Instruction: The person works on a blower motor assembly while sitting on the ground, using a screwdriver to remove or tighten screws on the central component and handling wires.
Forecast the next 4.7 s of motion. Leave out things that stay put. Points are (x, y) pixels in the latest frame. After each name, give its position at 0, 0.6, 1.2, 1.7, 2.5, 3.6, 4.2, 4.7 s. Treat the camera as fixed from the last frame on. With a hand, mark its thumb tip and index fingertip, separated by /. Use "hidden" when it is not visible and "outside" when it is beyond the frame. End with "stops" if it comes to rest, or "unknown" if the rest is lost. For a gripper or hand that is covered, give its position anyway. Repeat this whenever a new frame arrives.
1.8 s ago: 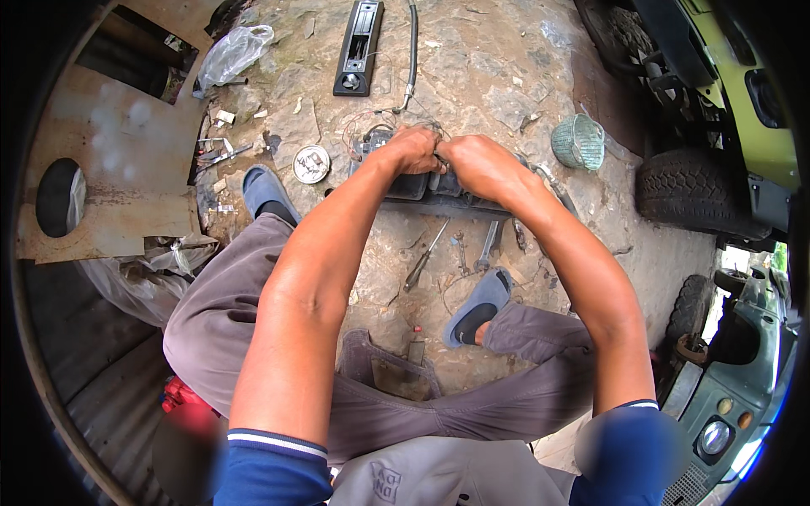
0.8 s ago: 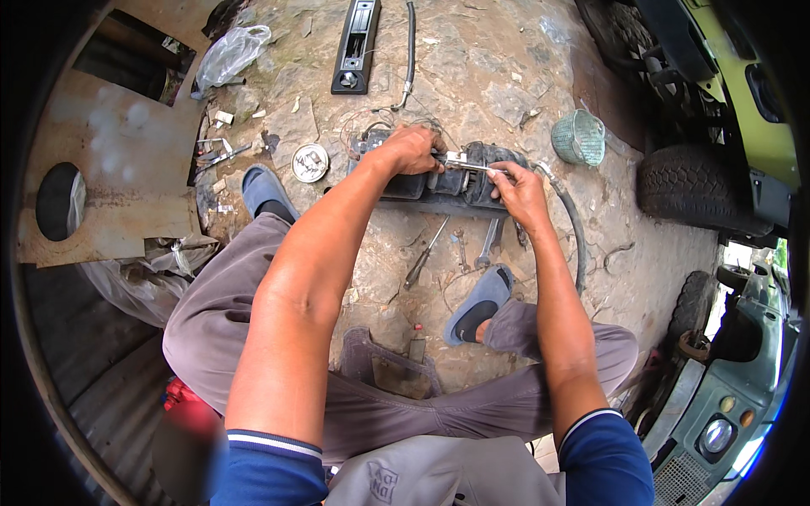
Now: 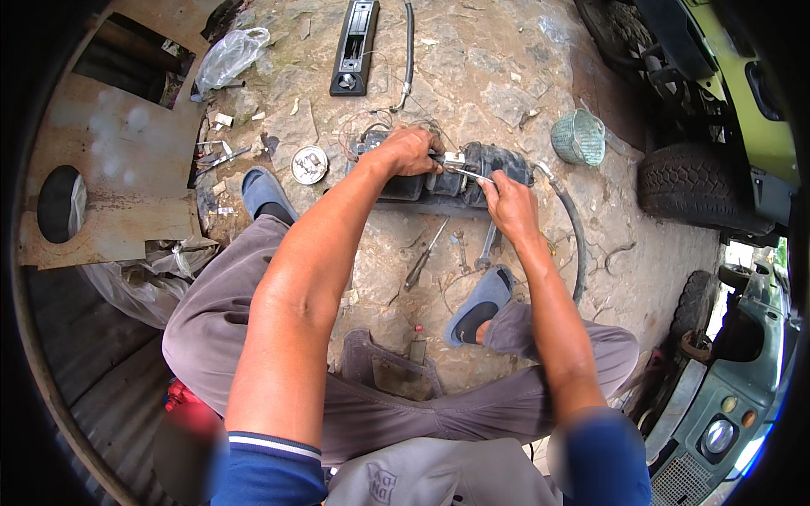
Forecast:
small steel wrench: (470, 175) (457, 182) (469, 175) (456, 160) (469, 165) hidden (468, 167) (456, 161)
right hand: (484, 181)/(494, 184) (461, 197)/(471, 209) (483, 182)/(499, 186) (471, 160)/(479, 152) (489, 165)/(488, 166) (443, 152)/(445, 147) (484, 166)/(485, 168) (475, 161)/(474, 157)

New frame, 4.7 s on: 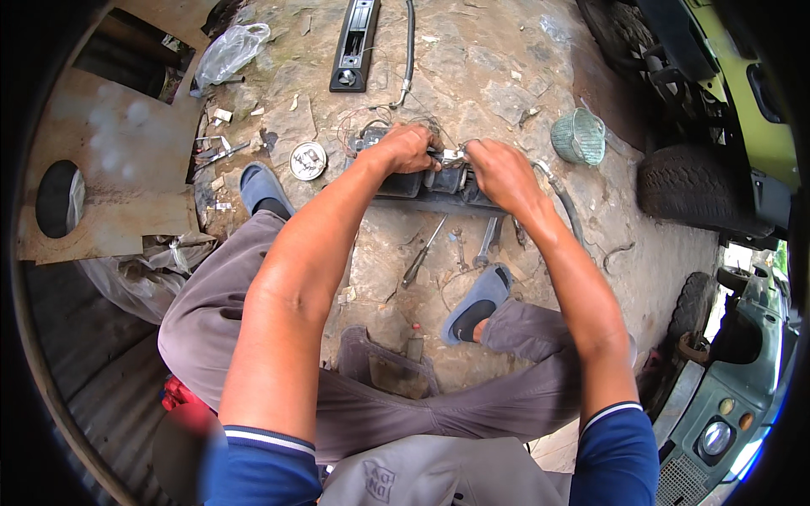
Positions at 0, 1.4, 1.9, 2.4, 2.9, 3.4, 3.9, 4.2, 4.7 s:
black blower motor assembly: (437, 178) (437, 174) (449, 186) (444, 185) (442, 191) (446, 218) (467, 226) (444, 222) (442, 222)
small steel wrench: (456, 157) (471, 189) (462, 259) (461, 240) (461, 240) hidden hidden hidden hidden
left hand: (437, 169)/(435, 151) (433, 170)/(432, 149) (445, 193)/(443, 169) (443, 193)/(441, 173) (438, 197)/(442, 175) (428, 232)/(439, 211) (430, 245)/(442, 227) (422, 251)/(425, 237) (438, 251)/(429, 245)
right hand: (475, 158)/(474, 154) (474, 190)/(483, 186) (457, 266)/(455, 267) (523, 202)/(516, 196) (538, 196)/(518, 194) (498, 242)/(491, 250) (556, 214)/(554, 216) (535, 237)/(541, 233) (554, 241)/(559, 238)

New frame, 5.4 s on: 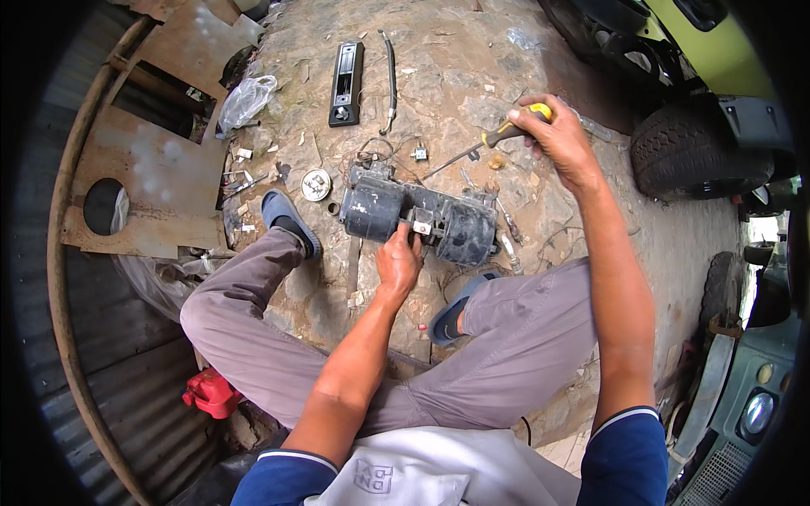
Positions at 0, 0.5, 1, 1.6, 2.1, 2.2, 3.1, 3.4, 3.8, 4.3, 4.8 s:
black blower motor assembly: (421, 215) (418, 229) (416, 230) (416, 231) (417, 232) stops
yellow and black screwdriver: (489, 139) (453, 176) (447, 167) (442, 169) (443, 171) (443, 171) (435, 171) stops
left hand: (418, 235)/(410, 231) (406, 251)/(413, 249) (405, 255)/(414, 254) (405, 256)/(415, 254) (405, 258)/(413, 257) (404, 258)/(412, 256) (405, 261)/(413, 258) (405, 262)/(411, 259) (402, 264)/(409, 260) (403, 273)/(407, 272) (403, 272)/(408, 269)
right hand: (517, 115)/(522, 112) (458, 138)/(468, 140) (450, 130)/(458, 134) (444, 132)/(454, 138) (443, 135)/(453, 140) (439, 134)/(453, 139) (424, 136)/(446, 142) (423, 137)/(436, 137) (424, 139)/(435, 142) (425, 150)/(430, 151) (433, 154)/(443, 154)

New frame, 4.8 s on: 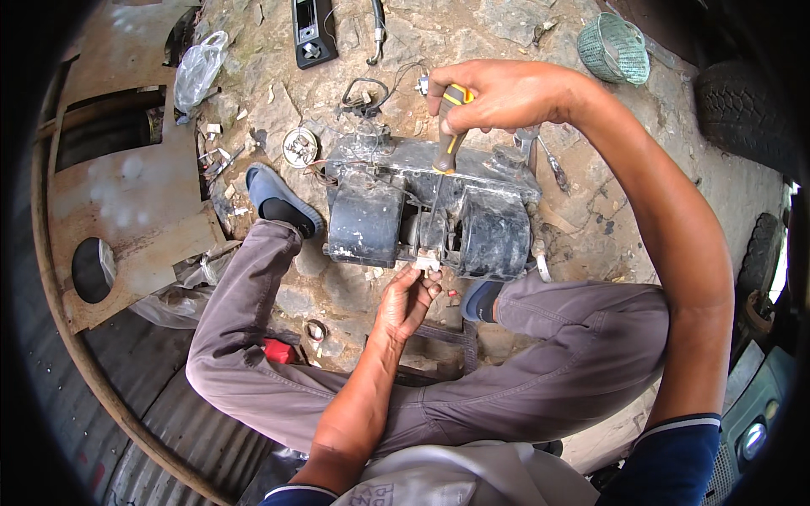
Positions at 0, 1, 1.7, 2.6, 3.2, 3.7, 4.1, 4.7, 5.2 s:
black blower motor assembly: (430, 218) (431, 216) (431, 216) (431, 217) (432, 208) (425, 210) (426, 205) (430, 194) (433, 175)
yellow and black screwdriver: (444, 163) (445, 166) (445, 164) (444, 163) (535, 140) (437, 221) (442, 214) (450, 166) (452, 135)
left hand: (418, 267)/(424, 260) (416, 267)/(419, 261) (418, 267)/(420, 263) (417, 265)/(423, 260) (422, 250)/(430, 246) (433, 241)/(438, 231) (436, 242)/(441, 234) (441, 205)/(449, 199) (442, 176)/(448, 175)
right hand: (439, 125)/(457, 115) (419, 110)/(463, 102) (439, 119)/(444, 100) (423, 107)/(461, 110) (442, 92)/(450, 95) (434, 234)/(442, 225) (436, 227)/(445, 216) (444, 186)/(451, 182) (445, 157)/(450, 152)

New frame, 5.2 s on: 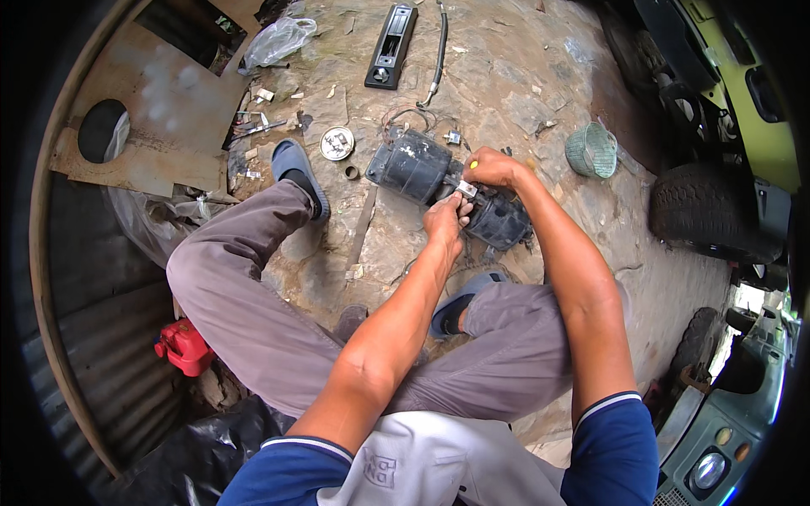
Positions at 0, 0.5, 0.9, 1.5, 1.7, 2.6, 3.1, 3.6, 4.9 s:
black blower motor assembly: (451, 190) (449, 193) (441, 211) (441, 217) (441, 219) (440, 219) (437, 219) (442, 220) (436, 217)
yellow and black screwdriver: (475, 166) (469, 170) (447, 199) (514, 162) (504, 163) (478, 167) (480, 166) (484, 168) (527, 192)
left hand: (458, 192)/(461, 194) (450, 199)/(454, 201) (428, 218)/(437, 226) (425, 235)/(430, 244) stops
right hand: (466, 178)/(467, 178) (462, 186)/(463, 185) (444, 212)/(448, 213) (489, 113)/(500, 130) (504, 101)/(512, 127) (490, 114)/(503, 129) (483, 126)/(501, 149) (487, 134)/(503, 149) (528, 210)/(528, 217)

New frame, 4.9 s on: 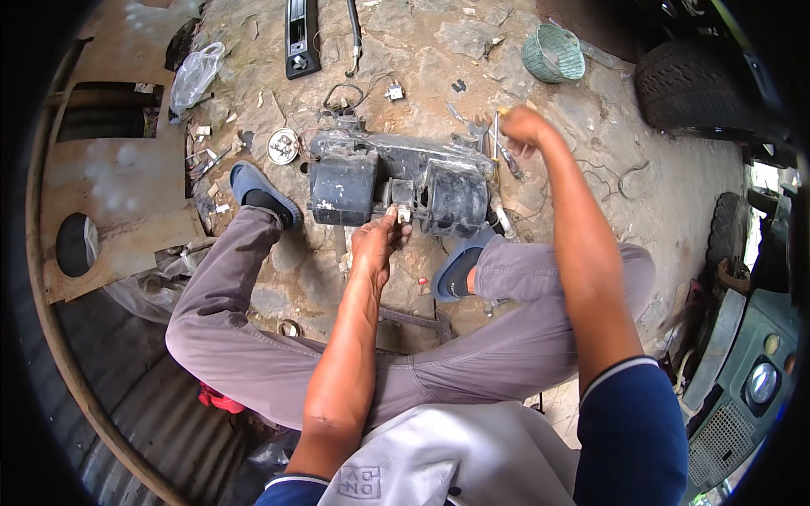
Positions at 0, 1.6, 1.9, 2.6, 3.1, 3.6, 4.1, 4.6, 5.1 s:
dark-handled long screwdriver: hidden (489, 96) (428, 116) (420, 128) stops
right hand: (505, 143)/(509, 150) (471, 68)/(483, 69) (426, 74)/(439, 80) (415, 86)/(429, 91) (414, 93)/(429, 92) (415, 73)/(422, 97) (416, 82)/(421, 80) (401, 79)/(416, 79) (407, 77)/(415, 78)

